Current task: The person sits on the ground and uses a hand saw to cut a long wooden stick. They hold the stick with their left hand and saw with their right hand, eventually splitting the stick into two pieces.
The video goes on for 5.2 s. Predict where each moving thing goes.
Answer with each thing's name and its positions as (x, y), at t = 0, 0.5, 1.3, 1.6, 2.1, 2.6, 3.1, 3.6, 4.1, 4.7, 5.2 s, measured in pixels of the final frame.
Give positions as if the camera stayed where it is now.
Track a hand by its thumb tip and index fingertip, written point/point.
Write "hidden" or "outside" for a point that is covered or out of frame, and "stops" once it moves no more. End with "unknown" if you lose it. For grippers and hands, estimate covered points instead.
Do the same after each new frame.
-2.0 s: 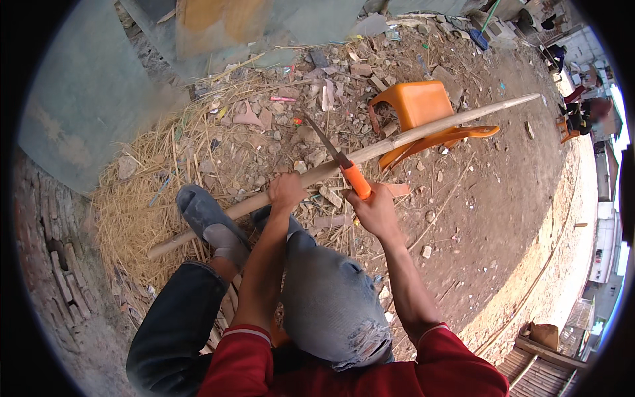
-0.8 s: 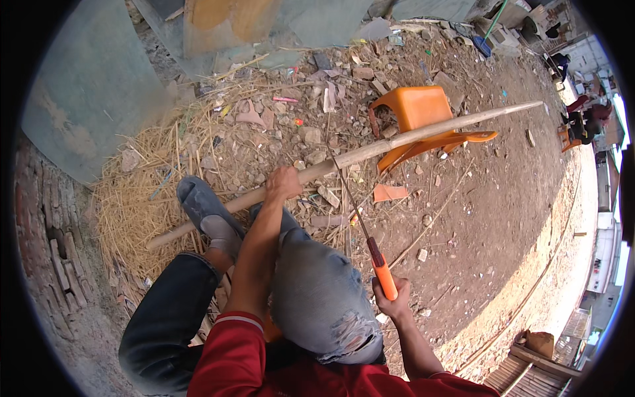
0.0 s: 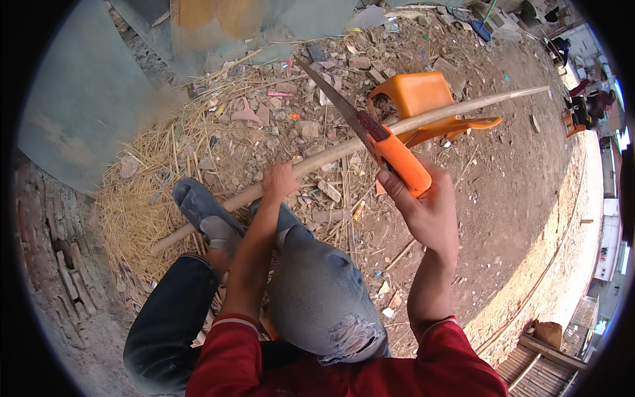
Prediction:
hand saw with orange handle: (367, 127) (364, 196) (362, 208) (379, 207) (357, 211) (359, 222) (365, 233) (333, 149) (350, 198) (355, 196) (352, 178)
long bamboo pole: (337, 152) (342, 152) (336, 137) (337, 134) (335, 152) (332, 153) (335, 149) (332, 157) stops
left hand: (297, 179)/(291, 169) (300, 184)/(291, 172) (289, 170)/(282, 159) (284, 174)/(283, 164) (292, 183)/(284, 174) (293, 183)/(287, 167) (290, 180)/(285, 171) (291, 184)/(287, 174) stops
right hand: (380, 178)/(385, 171) (372, 241)/(373, 242) (374, 261)/(375, 260) (388, 263)/(389, 259) (370, 264)/(372, 264) (370, 275)/(373, 276) (375, 287)/(378, 290) (346, 189)/(352, 192) (360, 242)/(362, 244) (371, 244)/(373, 247) (365, 220)/(368, 225)

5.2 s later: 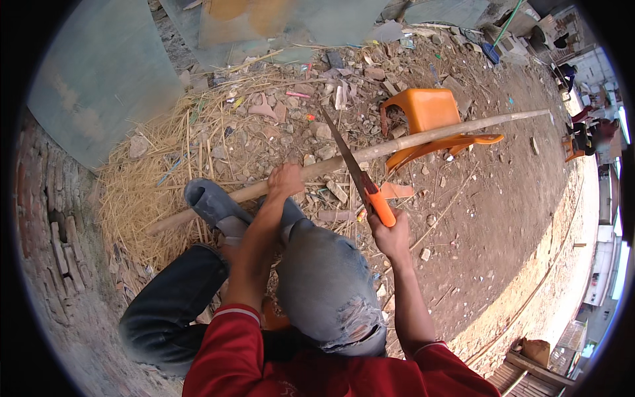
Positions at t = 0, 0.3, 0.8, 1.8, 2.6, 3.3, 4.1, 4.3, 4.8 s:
hand saw with orange handle: (361, 177) (363, 206) (371, 241) (386, 236) (396, 235) (393, 185) (357, 165) (354, 164) (379, 156)
right hand: (371, 217)/(374, 222) (377, 248)/(378, 251) (378, 279)/(378, 281) (365, 274)/(366, 273) (367, 264)/(367, 264) (378, 234)/(379, 228) (357, 203)/(358, 201) (355, 199)/(360, 195) (409, 161)/(400, 157)

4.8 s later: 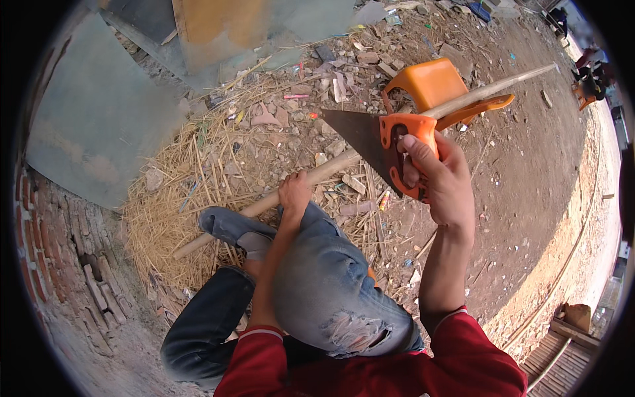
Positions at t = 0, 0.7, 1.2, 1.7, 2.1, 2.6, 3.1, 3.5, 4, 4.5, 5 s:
hand saw with orange handle: (377, 144) (380, 199) (364, 152) (403, 190) (422, 235) (434, 269) stops
long bamboo pole: (347, 160) (351, 147) (352, 153) (351, 148) (346, 153) (344, 157) (332, 163) (323, 153) (330, 148) (361, 136) (400, 118)
left hand: (307, 186)/(302, 177) (305, 185)/(302, 172) (307, 186)/(301, 175) (305, 184)/(297, 173) (298, 188)/(288, 180) (291, 198)/(267, 193) (223, 213)/(234, 197) (197, 208)/(210, 208) (220, 198)/(219, 191) (300, 80)/(232, 72) (381, 114)/(363, 63)
right hand: (408, 143)/(400, 141) (389, 248)/(389, 244) (378, 192)/(379, 198) (407, 245)/(410, 246) (415, 291)/(421, 293) (395, 228)/(407, 206) (348, 143)/(355, 147) (346, 126)/(352, 135) (344, 127)/(349, 134) (348, 135)/(362, 55) (484, 1)/(495, 5)

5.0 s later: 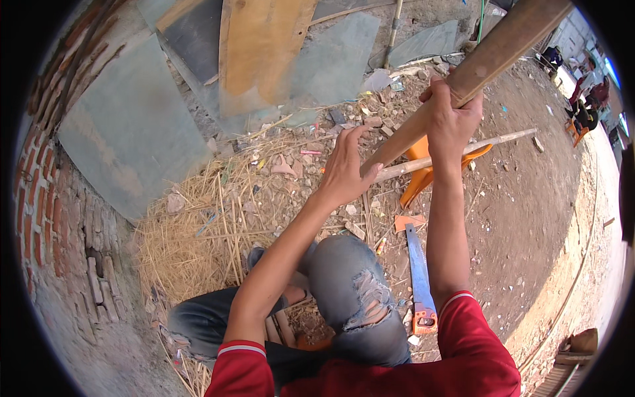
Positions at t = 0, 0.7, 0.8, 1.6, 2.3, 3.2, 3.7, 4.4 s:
long bamboo pole: (382, 164) (414, 145) (414, 141) (355, 150) (346, 174) (363, 199) (427, 169) (429, 169)
left hand: (374, 165)/(362, 128) (309, 204)/(301, 183) (309, 201)/(301, 181) (297, 193)/(305, 170) (266, 194)/(272, 170) (259, 248)/(264, 249) (300, 235)/(298, 208) (309, 249)/(309, 245)
right hand: (435, 77)/(446, 76) (527, 124)/(525, 127) (524, 115)/(523, 118) (221, 227)/(209, 200) (352, 160)/(361, 146) (380, 189)/(375, 186) (371, 196)/(369, 190) (379, 203)/(377, 204)

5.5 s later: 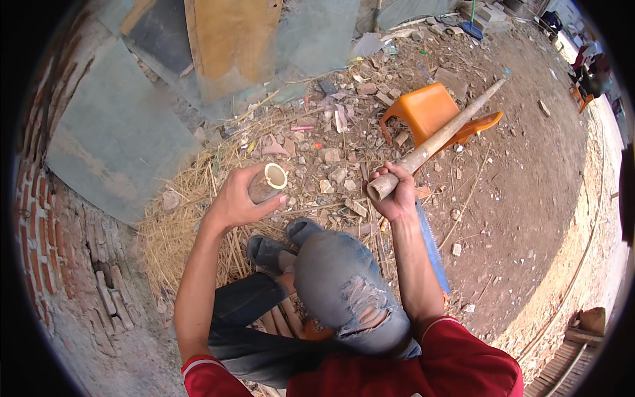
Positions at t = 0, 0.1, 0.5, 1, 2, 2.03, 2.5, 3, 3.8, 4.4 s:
long bamboo pole: (442, 137) (440, 136) (440, 137) (438, 137) (346, 194) (346, 194) (323, 200) (319, 205) (340, 198) (357, 183)
short bamboo piece: (264, 187) (215, 173) (72, 300) (182, 264) (191, 277) (191, 277) (209, 224) (245, 226) (266, 249) (279, 240)
left hand: (279, 199)/(271, 181) (234, 176)/(223, 165) (39, 242)/(37, 237) (192, 263)/(189, 264) (200, 278)/(196, 274) (199, 279)/(195, 274) (222, 215)/(210, 200) (301, 167)/(279, 144) (270, 257)/(265, 241) (264, 263)/(257, 246)
right hand: (388, 164)/(386, 167) (382, 167)/(379, 169) (371, 174)/(368, 175) (380, 177)/(383, 175) (356, 202)/(357, 203) (359, 199)/(362, 200) (321, 208)/(320, 204) (277, 198)/(272, 197) (315, 206)/(319, 215) (303, 217)/(307, 225)

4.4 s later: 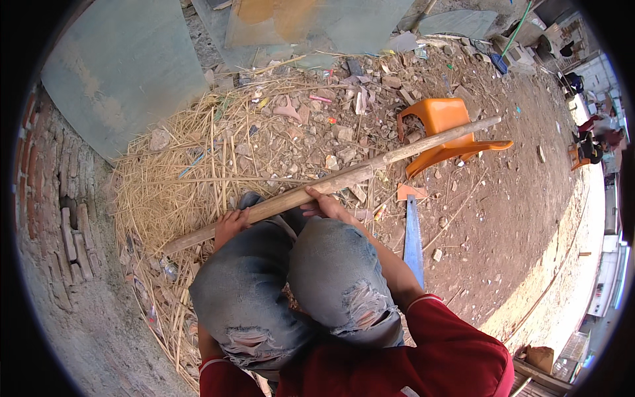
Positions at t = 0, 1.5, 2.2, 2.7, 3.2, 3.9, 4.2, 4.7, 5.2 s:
hand saw with orange handle: (414, 250) (414, 250) (414, 250) (414, 250) (414, 250) (410, 256) (409, 257) (427, 261) (494, 231)
long bamboo pole: (372, 167) (334, 177) (368, 165) (368, 166) (362, 170) (362, 170) (367, 167) (347, 147) (338, 158)
short bamboo piece: (273, 206) (250, 211) (276, 200) (276, 200) (213, 178) (168, 242) stops
left hand: (249, 227)/(247, 208) (255, 215)/(254, 197) (252, 218)/(252, 199) (253, 219)/(250, 200) (195, 246)/(187, 233) (160, 220)/(158, 206) (308, 190)/(309, 169) (361, 145)/(349, 143) (360, 156)/(353, 141)
right hand: (307, 187)/(306, 196) (316, 176)/(314, 187) (312, 177)/(309, 193) (312, 177)/(307, 193) (359, 232)/(360, 233) (398, 307)/(404, 294) (392, 310)/(398, 297) (430, 311)/(433, 303) (461, 292)/(480, 271)

